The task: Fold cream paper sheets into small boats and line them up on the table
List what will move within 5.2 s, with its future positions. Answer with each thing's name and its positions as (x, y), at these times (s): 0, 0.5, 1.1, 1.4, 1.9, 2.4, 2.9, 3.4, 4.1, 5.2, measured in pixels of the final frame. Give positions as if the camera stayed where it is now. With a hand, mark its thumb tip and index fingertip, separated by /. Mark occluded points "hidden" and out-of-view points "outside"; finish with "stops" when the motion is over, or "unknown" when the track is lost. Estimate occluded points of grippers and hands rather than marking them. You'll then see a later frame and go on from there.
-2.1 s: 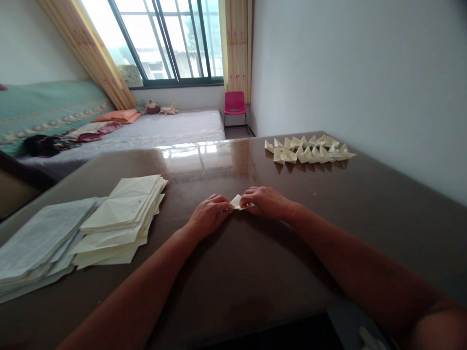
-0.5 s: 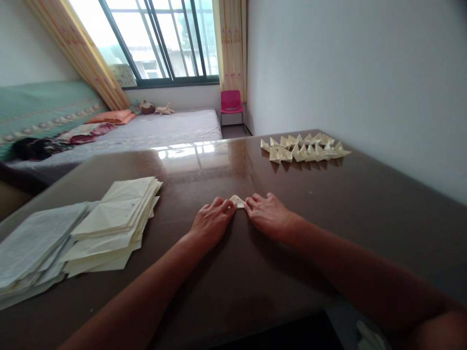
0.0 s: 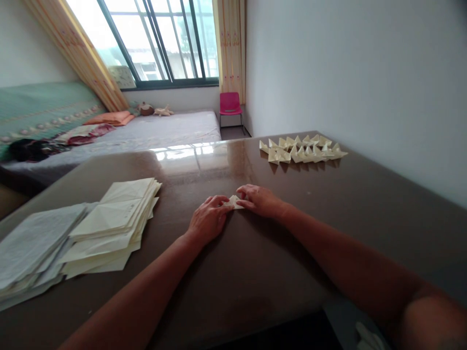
cream paper boat: (234, 202) (230, 202) (231, 204) (231, 202) (233, 201) (231, 210) (229, 211) (231, 215) (231, 203) (230, 206)
left hand: (225, 213)/(236, 208) (223, 204)/(229, 199) (230, 203)/(231, 193) (231, 206)/(234, 192) (233, 208)/(232, 188) (224, 208)/(226, 207) (227, 214)/(228, 216) (229, 215)/(229, 206) (231, 204)/(226, 208) (227, 201)/(226, 202)
right hand: (238, 203)/(238, 194) (236, 205)/(231, 203) (235, 208)/(228, 202) (236, 210)/(229, 201) (234, 201)/(230, 199) (238, 206)/(233, 205) (236, 213)/(237, 215) (233, 218)/(230, 203) (233, 209)/(238, 209) (230, 202)/(228, 206)

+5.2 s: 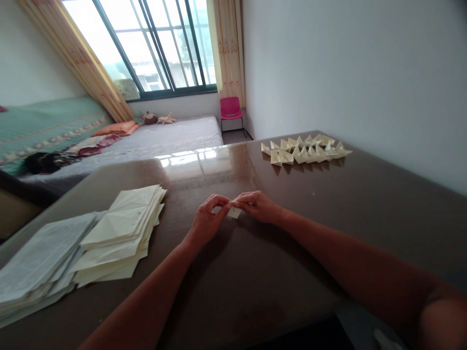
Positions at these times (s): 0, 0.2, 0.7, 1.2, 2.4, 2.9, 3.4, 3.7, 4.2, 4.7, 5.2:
cream paper boat: (234, 210) (233, 206) (235, 192) (229, 204) (234, 201) (232, 206) (234, 204) (243, 183) (370, 134) (259, 142) (257, 150)
left hand: (231, 205)/(230, 206) (228, 202)/(226, 202) (221, 199)/(219, 199) (236, 208)/(233, 201) (235, 213)/(231, 217) (227, 220)/(225, 213) (222, 213)/(227, 212) (221, 206)/(221, 188) (221, 205)/(220, 194) (224, 206)/(225, 203) (224, 209)/(229, 209)
right hand: (234, 206)/(232, 210) (236, 199)/(231, 203) (249, 179)/(242, 181) (238, 193)/(231, 195) (238, 200)/(238, 198) (242, 206)/(242, 203) (244, 202)/(243, 201) (259, 183)/(255, 181) (367, 140)/(368, 143) (268, 141)/(269, 142) (260, 150)/(264, 149)

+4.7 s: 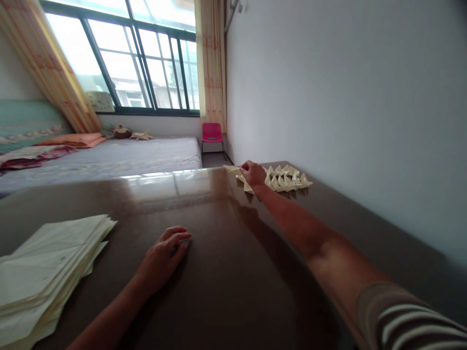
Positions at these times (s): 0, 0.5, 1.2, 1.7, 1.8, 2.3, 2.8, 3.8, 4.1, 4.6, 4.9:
cream paper boat: (233, 170) (234, 177) (237, 180) stops
cream paper sheet: (50, 253) (50, 253) (50, 253) (50, 253) (50, 253) hidden hidden hidden hidden outside (155, 252)
left hand: (189, 243)/(191, 238) (188, 247)/(194, 246) (160, 242)/(167, 233) (61, 286)/(43, 285) (60, 278)/(40, 284) (39, 266)/(49, 269) (84, 274)/(57, 286) (36, 296)/(36, 302) (49, 306)/(53, 305) (0, 302)/(26, 286) outside/(30, 282)
right hand: (241, 170)/(243, 171) (234, 177)/(239, 177) (203, 272)/(206, 269) (206, 269)/(206, 268) (206, 268)/(205, 267) (208, 269)/(207, 267) (207, 271)/(207, 270) (198, 272)/(207, 277) (83, 259)/(95, 265) (103, 222)/(111, 225) (181, 231)/(187, 233)

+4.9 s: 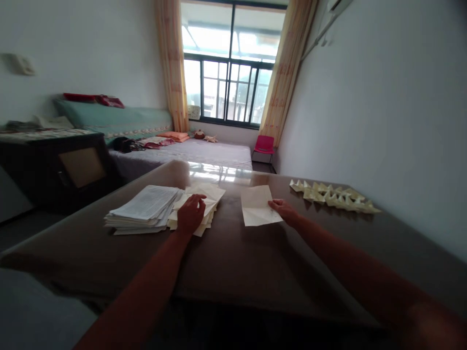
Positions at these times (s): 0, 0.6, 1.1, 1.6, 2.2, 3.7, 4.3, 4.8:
cream paper sheet: (259, 205) (281, 210) (276, 207) (276, 210) (280, 209) (282, 214) stops
left hand: (201, 201)/(205, 199) (272, 221)/(276, 221) (267, 209)/(261, 194) (268, 214)/(271, 213) (276, 222)/(278, 220) (276, 224)/(276, 225) (271, 220)/(276, 217) (273, 222)/(276, 220)
right hand: (266, 202)/(266, 207) (292, 213)/(292, 215) (285, 211)/(284, 206) (285, 211)/(282, 210) (293, 224)/(292, 225) (293, 224)/(289, 224) (283, 212)/(289, 216) (283, 214)/(291, 218)

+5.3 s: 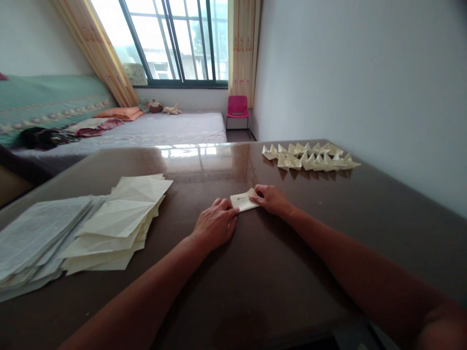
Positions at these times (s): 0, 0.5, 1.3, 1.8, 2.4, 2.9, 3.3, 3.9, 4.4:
cream paper sheet: (244, 201) (245, 200) (247, 201) (246, 200) (249, 205) (246, 207) (264, 218) (252, 222) (244, 209)
left hand: (237, 218)/(241, 212) (243, 219)/(248, 208) (242, 222)/(244, 216) (236, 213)/(231, 214) (246, 224)/(247, 221) (249, 227)/(250, 217) (246, 229)/(261, 206) (236, 216)/(236, 216) (233, 216)/(236, 213)
right hand: (251, 197)/(257, 199) (249, 198)/(256, 199) (262, 217)/(255, 215) (257, 201)/(257, 189) (261, 201)/(256, 202) (261, 211)/(256, 213) (259, 203)/(258, 205) (252, 223)/(248, 203) (253, 224)/(246, 222)

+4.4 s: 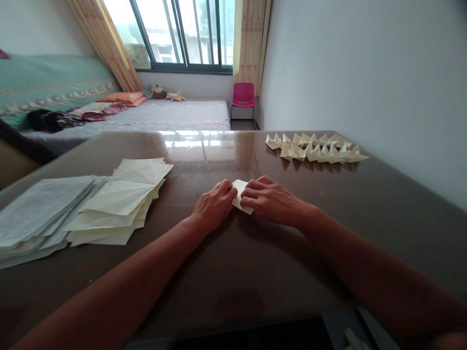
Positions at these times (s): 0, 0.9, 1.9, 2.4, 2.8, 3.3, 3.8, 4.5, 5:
left hand: (231, 202)/(234, 199) (228, 212)/(236, 215) (237, 213)/(248, 208) (238, 213)/(246, 209) (228, 207)/(236, 196) (228, 207)/(231, 203) (225, 206)/(227, 209) (235, 213)/(240, 214) (239, 199)/(236, 203)
right hand: (249, 210)/(243, 208) (249, 197)/(254, 199) (250, 199)/(249, 196) (269, 208)/(270, 212) (257, 199)/(254, 200) (255, 191)/(250, 193) (255, 192)/(251, 195) (256, 208)/(250, 210) (248, 212)/(250, 208)

